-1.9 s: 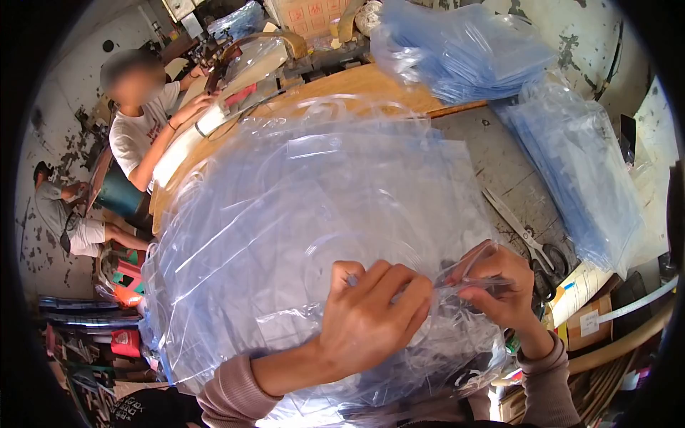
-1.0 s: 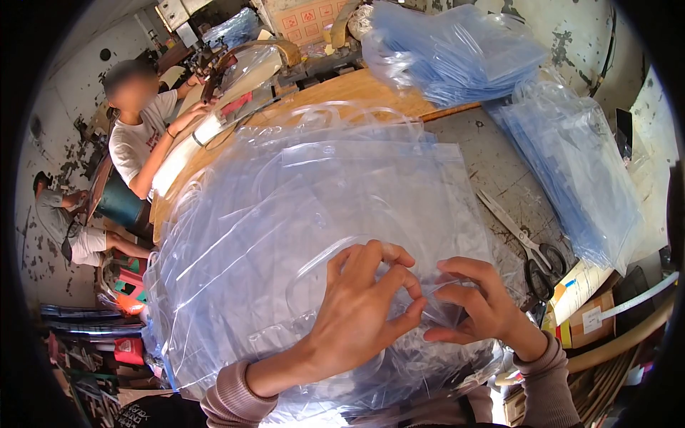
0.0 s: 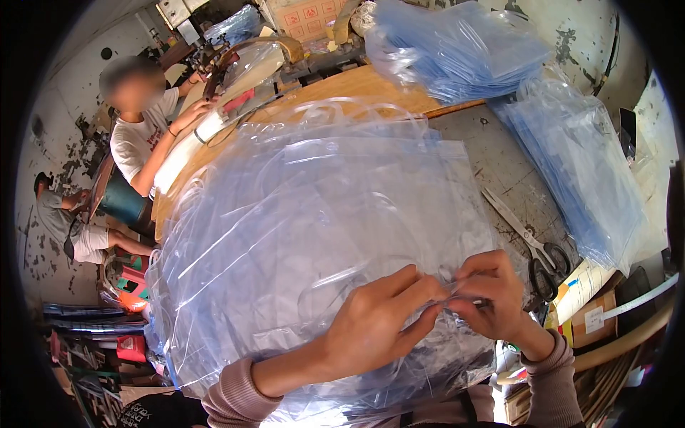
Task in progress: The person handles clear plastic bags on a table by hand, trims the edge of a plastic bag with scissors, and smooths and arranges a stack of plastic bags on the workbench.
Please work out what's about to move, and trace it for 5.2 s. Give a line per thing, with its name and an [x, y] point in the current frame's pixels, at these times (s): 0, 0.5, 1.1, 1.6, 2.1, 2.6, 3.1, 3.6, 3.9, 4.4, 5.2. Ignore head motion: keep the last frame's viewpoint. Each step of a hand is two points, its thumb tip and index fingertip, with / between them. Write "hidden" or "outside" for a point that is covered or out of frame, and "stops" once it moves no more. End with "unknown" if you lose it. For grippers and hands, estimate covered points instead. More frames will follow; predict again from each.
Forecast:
clear plastic bag with handles: [385, 326] [383, 332] [362, 323] [351, 317] [357, 324] [391, 314] [393, 346] [567, 252] [594, 162] [588, 184] [583, 173]
left hand: [426, 310]/[440, 290] [382, 295]/[385, 228] [327, 262]/[322, 210] [322, 318]/[304, 252] [294, 302]/[277, 282] [287, 299]/[283, 296] [278, 290]/[289, 302] [515, 167]/[491, 188] [579, 65]/[530, 46] [567, 125]/[554, 136] [536, 115]/[518, 103]
right hand: [441, 306]/[453, 289] [469, 235]/[473, 235] [417, 282]/[411, 239] [407, 310]/[411, 237] [408, 309]/[418, 230] [489, 353]/[519, 305] [496, 360]/[504, 340] [654, 240]/[649, 211] [646, 157]/[639, 131] [610, 185]/[611, 167] [568, 121]/[571, 94]

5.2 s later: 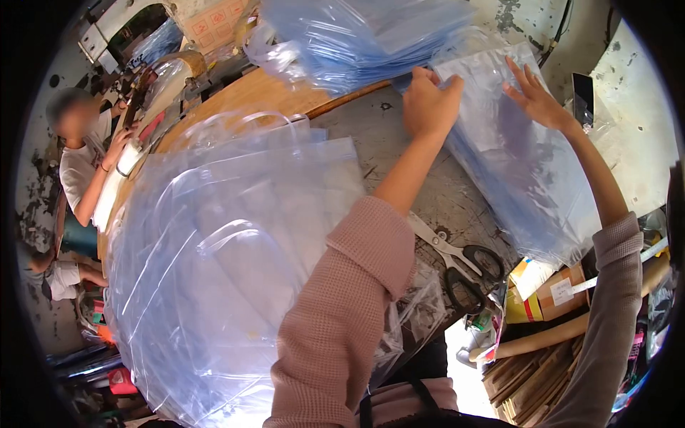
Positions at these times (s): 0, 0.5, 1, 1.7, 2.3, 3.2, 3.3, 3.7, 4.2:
left hand: [452, 89]/[429, 78] [465, 100]/[480, 89] [478, 106]/[483, 100] [466, 100]/[467, 88] [463, 101]/[464, 85] [459, 105]/[460, 79] [458, 104]/[459, 79] [461, 106]/[465, 83] [467, 110]/[467, 84]
right hand: [503, 91]/[506, 60] [536, 70]/[510, 36] [530, 91]/[518, 67] [508, 66]/[496, 55] [505, 85]/[498, 69] [456, 76]/[477, 83] [453, 74]/[472, 81] [479, 73]/[474, 54] unknown

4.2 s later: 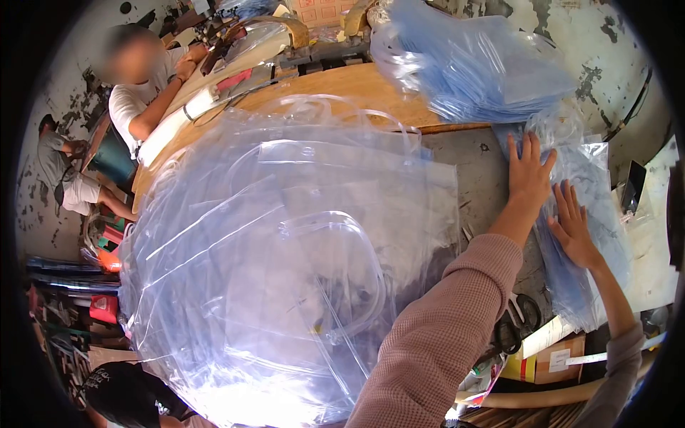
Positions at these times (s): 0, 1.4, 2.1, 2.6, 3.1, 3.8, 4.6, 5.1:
clear plastic bag with handles: [294, 294] [308, 298] [312, 299] [312, 288] stops
left hand: [545, 174]/[551, 150] [326, 401]/[313, 359] [310, 395]/[311, 368] [326, 404]/[322, 373] unknown

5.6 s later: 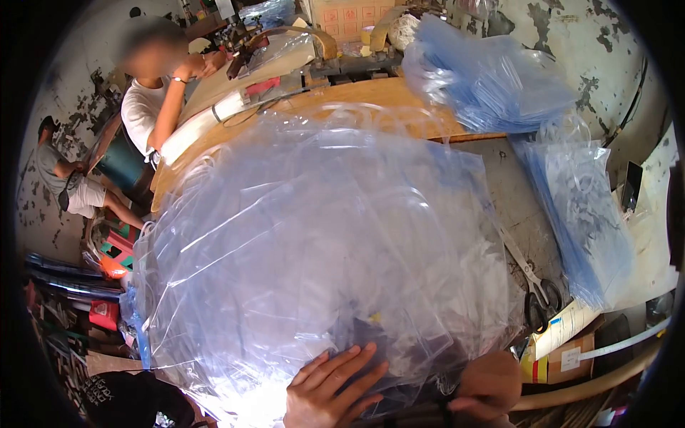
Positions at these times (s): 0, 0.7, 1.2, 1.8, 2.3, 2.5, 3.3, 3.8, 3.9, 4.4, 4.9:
clear plastic bag with handles: [359, 284] [363, 280] [377, 278] [385, 274] [387, 274] [391, 275] [413, 304] [411, 304] [416, 305] [428, 305] [420, 304]
left hand: [377, 397]/[379, 367] [375, 389]/[375, 363] [420, 395]/[417, 375] [433, 399]/[414, 369] [421, 397]/[409, 370] [413, 397]/[403, 373] [349, 376]/[303, 355] [362, 390]/[367, 376] [363, 392]/[374, 374] [368, 390]/[380, 374] [370, 392]/[379, 374]
right hand: [441, 400]/[465, 401] [444, 385]/[442, 369] [451, 351]/[444, 339] [437, 385]/[436, 338] [441, 384]/[426, 348] [447, 383]/[428, 355] [530, 345]/[545, 297] [524, 336]/[540, 296] stops

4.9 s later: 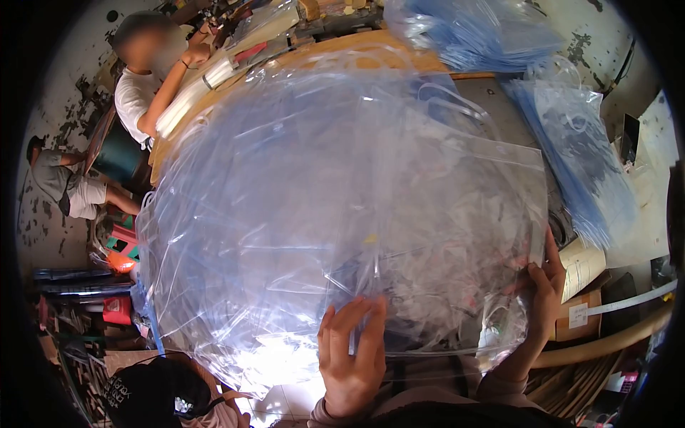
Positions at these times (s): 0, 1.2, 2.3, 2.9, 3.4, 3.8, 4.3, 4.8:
clear plastic bag with handles: [417, 230] [417, 240] [362, 233] [363, 186] [377, 195] [361, 165] [347, 172] [357, 169]
left hand: [373, 327]/[380, 303] [354, 361]/[325, 334] [374, 327]/[341, 297] [331, 299]/[310, 269] [379, 262]/[369, 247] [341, 271]/[306, 231] [448, 315]/[425, 253] [436, 313]/[397, 235]
right hand: [532, 270]/[545, 229] [435, 369]/[433, 319] [640, 239]/[633, 204] [428, 267]/[431, 238] [499, 196]/[477, 213] [433, 267]/[439, 248] [412, 327]/[424, 271] [435, 294]/[425, 279]

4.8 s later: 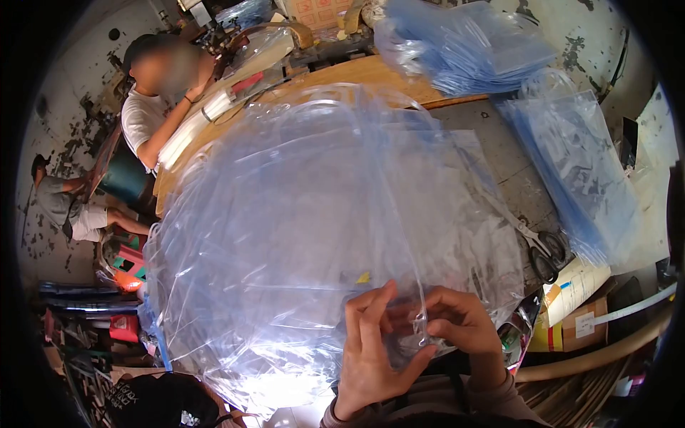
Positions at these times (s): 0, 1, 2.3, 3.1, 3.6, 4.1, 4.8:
clear plastic bag with handles: [348, 214] [356, 216] [349, 232] [336, 230] [335, 230] [335, 232] [325, 235]
left hand: [426, 345]/[385, 280] [360, 344]/[350, 295] [351, 384]/[337, 372] [441, 338]/[408, 294] [395, 325]/[387, 297] [384, 326]/[386, 319] [385, 325]/[381, 325]
right hand: [425, 329]/[415, 315] [429, 318]/[422, 319] [430, 319]/[453, 282] [425, 351]/[427, 325] [431, 330]/[429, 323] [453, 310]/[439, 311] [487, 387]/[535, 419]

